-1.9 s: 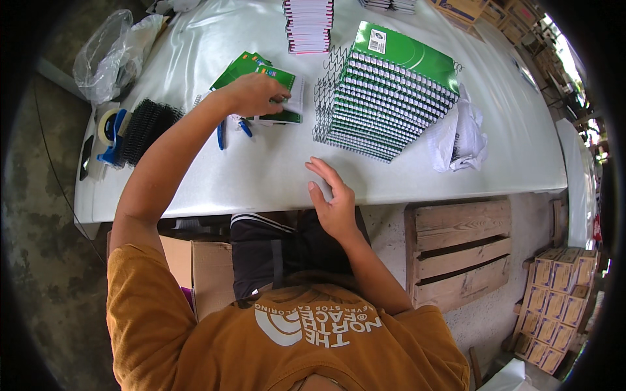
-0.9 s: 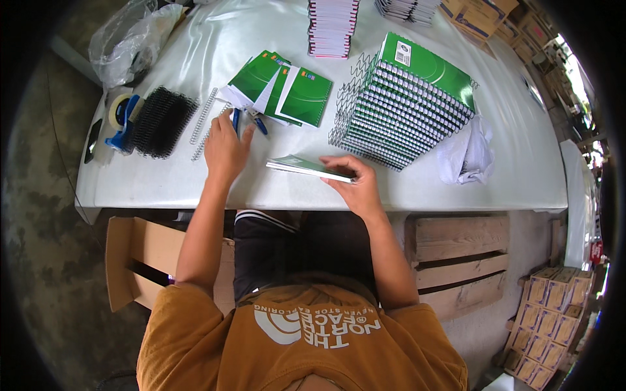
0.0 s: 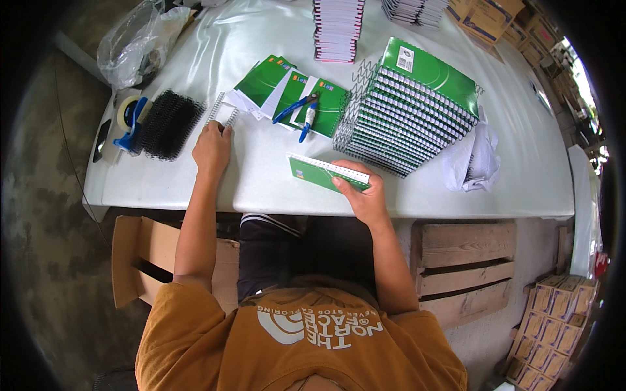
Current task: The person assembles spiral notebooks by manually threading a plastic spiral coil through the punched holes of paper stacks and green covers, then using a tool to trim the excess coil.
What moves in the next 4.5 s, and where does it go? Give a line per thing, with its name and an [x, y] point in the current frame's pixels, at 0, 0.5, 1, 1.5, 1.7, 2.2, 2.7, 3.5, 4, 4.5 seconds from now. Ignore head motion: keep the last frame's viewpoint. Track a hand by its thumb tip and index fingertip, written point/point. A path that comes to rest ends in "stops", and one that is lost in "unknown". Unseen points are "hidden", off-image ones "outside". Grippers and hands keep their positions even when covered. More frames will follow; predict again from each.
green notebook: [328, 173] [324, 173] [320, 174] [319, 175] [318, 178] [300, 201] [307, 207] [294, 199] [298, 193] [301, 195]
black spiral coil: [225, 125] [289, 187] [256, 165] [253, 164] [254, 150] [242, 163] [264, 180] [281, 182] stops
left hand: [225, 128]/[214, 129] [297, 192]/[284, 153] [272, 144]/[270, 168] [275, 144]/[269, 162] [283, 160]/[279, 151] [290, 203]/[265, 152] [301, 241]/[279, 182] [307, 209]/[319, 189] [314, 204]/[323, 190] [316, 203]/[327, 186]
right hand: [336, 180]/[335, 166] [330, 183]/[330, 164] [330, 184]/[322, 167] [329, 183]/[324, 167] [328, 185]/[323, 170] [311, 205]/[303, 189] [308, 212]/[302, 187] [303, 202]/[314, 171] [303, 198]/[317, 166] [309, 196]/[318, 164]

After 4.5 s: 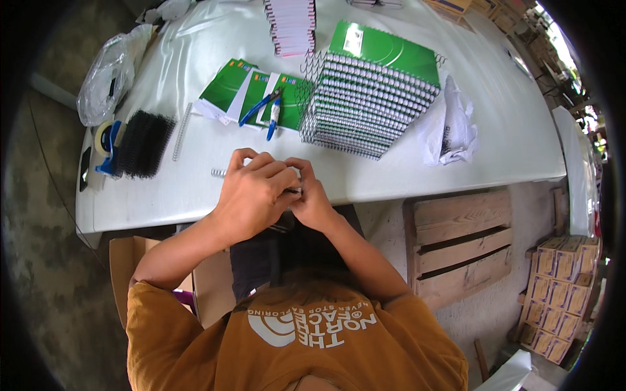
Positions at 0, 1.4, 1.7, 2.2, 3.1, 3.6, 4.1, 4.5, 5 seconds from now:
green notebook: [274, 193] [383, 47] stops
green notebook: [288, 102] [288, 102] [289, 102] [241, 51] [284, 170] [284, 162] [285, 162] [282, 165] [274, 173]
black spiral coil: [256, 180] [392, 29] stops
black spiral coil: [182, 132] [182, 132] [182, 132] [180, 128] [176, 120] [214, 171] [211, 166] [210, 151] [204, 161]
left hand: [289, 198]/[296, 180] [269, 94]/[252, 85] [286, 84]/[277, 73] [225, 56]/[221, 52] [181, 132]/[179, 124] [236, 156]/[236, 171] [232, 140]/[229, 171] [238, 144]/[236, 146] [238, 170]/[241, 149]
right hand: [284, 192]/[288, 159] [373, 157]/[379, 135] [271, 194]/[265, 168] [259, 171]/[269, 135] [293, 179]/[285, 164] [299, 170]/[291, 156] [299, 171]/[291, 155] [297, 173]/[288, 159] [292, 181]/[282, 166]

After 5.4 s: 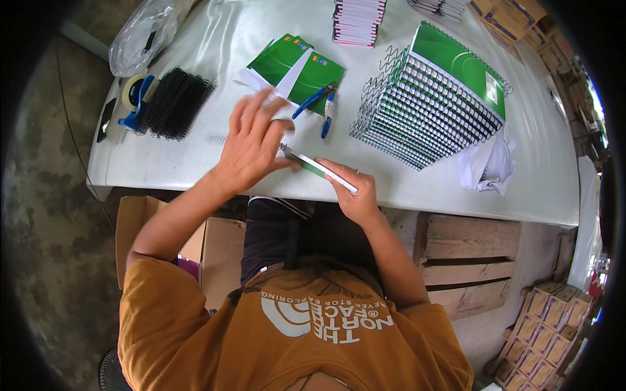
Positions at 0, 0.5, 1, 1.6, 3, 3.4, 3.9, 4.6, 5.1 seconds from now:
green notebook: [317, 168] [311, 183] [304, 182] [310, 178] [303, 171] [304, 165] [323, 181] [459, 68] [462, 66]
black spiral coil: [245, 142] [255, 123] [251, 137] [267, 146] [300, 154] [303, 149] [308, 158] [453, 86] [452, 82]
left hand: [296, 160]/[288, 118] [298, 207]/[264, 144] [299, 212]/[269, 149] [310, 229]/[303, 164] [329, 178]/[343, 165] [332, 178]/[340, 168] [357, 184]/[368, 163] [409, 38]/[399, 35] [315, 93]/[282, 78]
right hand: [329, 177]/[320, 160] [315, 186]/[310, 169] [313, 186]/[306, 172] [317, 186]/[308, 167] [314, 174]/[314, 169] [314, 173]/[315, 168] [341, 174]/[340, 160] [500, 110]/[505, 92] [363, 170]/[387, 145]

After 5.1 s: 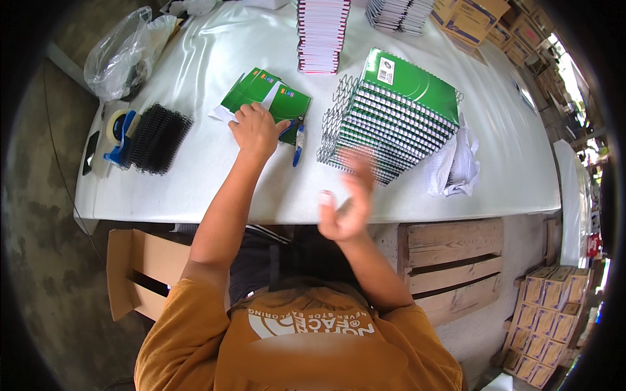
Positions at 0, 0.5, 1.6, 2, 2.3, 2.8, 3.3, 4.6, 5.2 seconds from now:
green notebook: [287, 112] [278, 110] [270, 114] [271, 116] [272, 116] [274, 115] [272, 116] [278, 188] [282, 187]
blue-handled cutting pliers: [295, 135] [295, 135] [295, 135] [295, 135] [295, 135] [292, 125] [292, 124] [273, 126] [273, 126]
left hand: [284, 123]/[253, 110] [273, 123]/[250, 105] [259, 142]/[267, 130] [257, 145]/[265, 128] [257, 146]/[266, 128] [254, 143]/[262, 128] [256, 140]/[262, 131] [177, 132]/[160, 120] [194, 142]/[188, 135]
right hand: [328, 192]/[345, 167] [281, 168]/[288, 135] [282, 154]/[290, 128] [283, 162]/[289, 135] [285, 146]/[298, 119] [295, 133]/[310, 106] [299, 135]/[314, 106] [292, 196]/[285, 176] [298, 194]/[288, 178]

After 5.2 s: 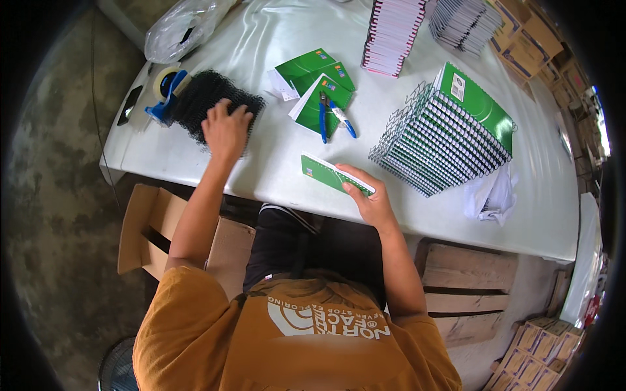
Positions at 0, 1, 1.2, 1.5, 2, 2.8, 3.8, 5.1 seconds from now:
green notebook: [335, 175] [339, 174] [337, 176] [331, 193] [328, 198] [317, 194] [313, 187] [476, 101]
black spiral coil: hidden [280, 143] [281, 151] [282, 156] [297, 170] [303, 171] [310, 178] [485, 87]
left hand: [247, 113]/[241, 105] [303, 152]/[301, 150] [303, 161]/[309, 139] [316, 210]/[304, 157] [309, 252]/[322, 205] [343, 227]/[348, 179] [341, 193]/[348, 182] [305, 94]/[283, 82]
right hand: [345, 186]/[339, 169] [348, 182]/[344, 167] [346, 186]/[343, 169] [335, 197]/[333, 181] [333, 207]/[326, 189] [322, 203]/[321, 186] [330, 193]/[328, 179] [518, 154]/[518, 156]

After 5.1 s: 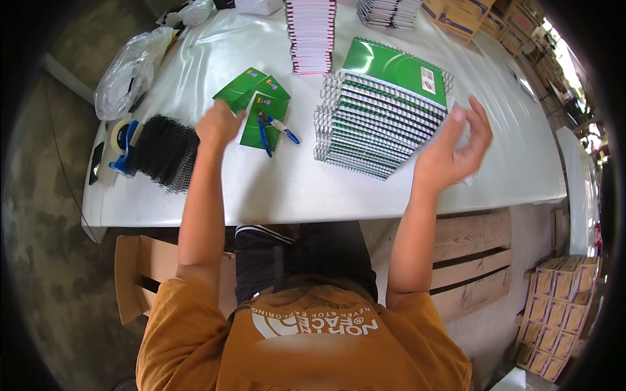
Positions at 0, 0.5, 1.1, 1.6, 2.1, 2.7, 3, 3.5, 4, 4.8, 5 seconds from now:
green notebook: [262, 122] [212, 90] [287, 179] [295, 185] [300, 181] [300, 175] [297, 178] [294, 196] [292, 207] [289, 203] [289, 201]
black spiral coil: hidden hidden hidden hidden [189, 154] [242, 176] [235, 161] [242, 171] [254, 184] [276, 188] [277, 186]
left hand: [244, 115]/[222, 109] [211, 121]/[207, 127] [267, 184]/[261, 168] [218, 159]/[205, 147] [188, 145]/[185, 141] [255, 166]/[254, 183] [258, 162]/[255, 161] [286, 239]/[282, 196] [293, 247]/[279, 192] [311, 218]/[315, 191] [308, 208]/[317, 191]
right hand: [455, 109]/[458, 110] [280, 173]/[273, 165] [303, 183]/[311, 170] [306, 189]/[296, 176] [308, 188]/[301, 173] [310, 183]/[304, 167] [308, 186]/[302, 172] [304, 201]/[297, 187] [298, 211]/[286, 193] [292, 205]/[304, 164] [295, 201]/[306, 161]

